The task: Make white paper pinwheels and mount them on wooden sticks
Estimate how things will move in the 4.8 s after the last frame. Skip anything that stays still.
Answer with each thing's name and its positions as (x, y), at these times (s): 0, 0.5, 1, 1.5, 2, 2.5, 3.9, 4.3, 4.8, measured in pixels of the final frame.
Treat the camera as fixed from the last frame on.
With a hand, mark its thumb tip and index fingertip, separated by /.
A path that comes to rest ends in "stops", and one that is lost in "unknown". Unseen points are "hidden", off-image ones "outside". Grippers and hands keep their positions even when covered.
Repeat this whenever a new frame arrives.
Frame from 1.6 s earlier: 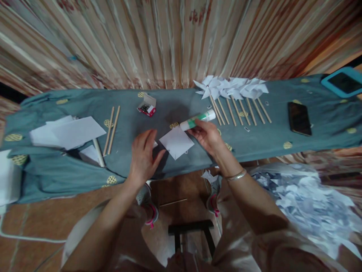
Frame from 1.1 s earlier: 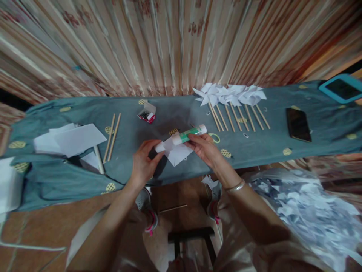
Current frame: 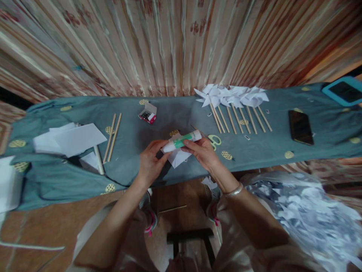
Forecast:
green and white glue stick: (184, 141) (180, 144) (150, 137) (149, 141) stops
white glue stick cap: (166, 148) (164, 153) (137, 148) stops
left hand: (170, 151)/(170, 143) (172, 152)/(171, 144) (146, 145)/(144, 139) (167, 159)/(172, 155) (177, 168)/(180, 165) (180, 172)/(183, 166) (180, 170)/(184, 167) (180, 170)/(183, 167) (175, 167)/(179, 165)
right hand: (184, 141)/(184, 141) (178, 145)/(178, 144) (185, 156)/(179, 154) (187, 159)/(180, 157) (189, 170)/(184, 163) (186, 166)/(185, 168) (188, 165)/(179, 165) (187, 164)/(178, 164) (195, 171)/(187, 162)

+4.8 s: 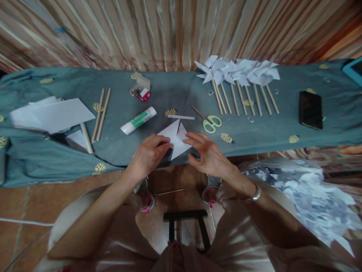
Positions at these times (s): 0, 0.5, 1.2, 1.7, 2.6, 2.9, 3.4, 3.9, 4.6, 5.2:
left hand: (169, 148)/(173, 147) (174, 155)/(175, 148) (173, 156)/(176, 154) (172, 157)/(175, 156) (172, 158)/(174, 156) (172, 158)/(174, 158) (172, 158)/(175, 157) (171, 158)/(175, 156) (172, 158)/(175, 156) (169, 156)/(172, 152)
right hand: (190, 153)/(182, 143) (184, 155)/(179, 150) (183, 154)/(180, 152) (181, 149)/(180, 151) (175, 145)/(175, 149) (175, 145)/(176, 148) (175, 146)/(176, 148) (177, 146)/(176, 147) (175, 146)/(172, 147) (179, 152)/(169, 148)

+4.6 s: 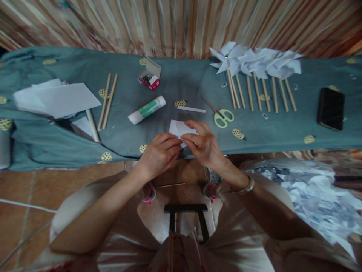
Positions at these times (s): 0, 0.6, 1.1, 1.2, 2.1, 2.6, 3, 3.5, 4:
left hand: (180, 151)/(183, 149) (177, 148)/(180, 145) (171, 128)/(174, 127) (170, 124)/(174, 123) (185, 137)/(186, 129) (181, 137)/(182, 138) (177, 133)/(178, 134) (174, 131)/(174, 133) (186, 145)/(183, 137)
right hand: (184, 139)/(180, 140) (187, 145)/(177, 141) (186, 147)/(177, 141) (185, 145)/(178, 140) (194, 125)/(188, 121) (194, 128)/(191, 122) (196, 130)/(191, 129) (193, 134)/(188, 133) (193, 137)/(188, 131)

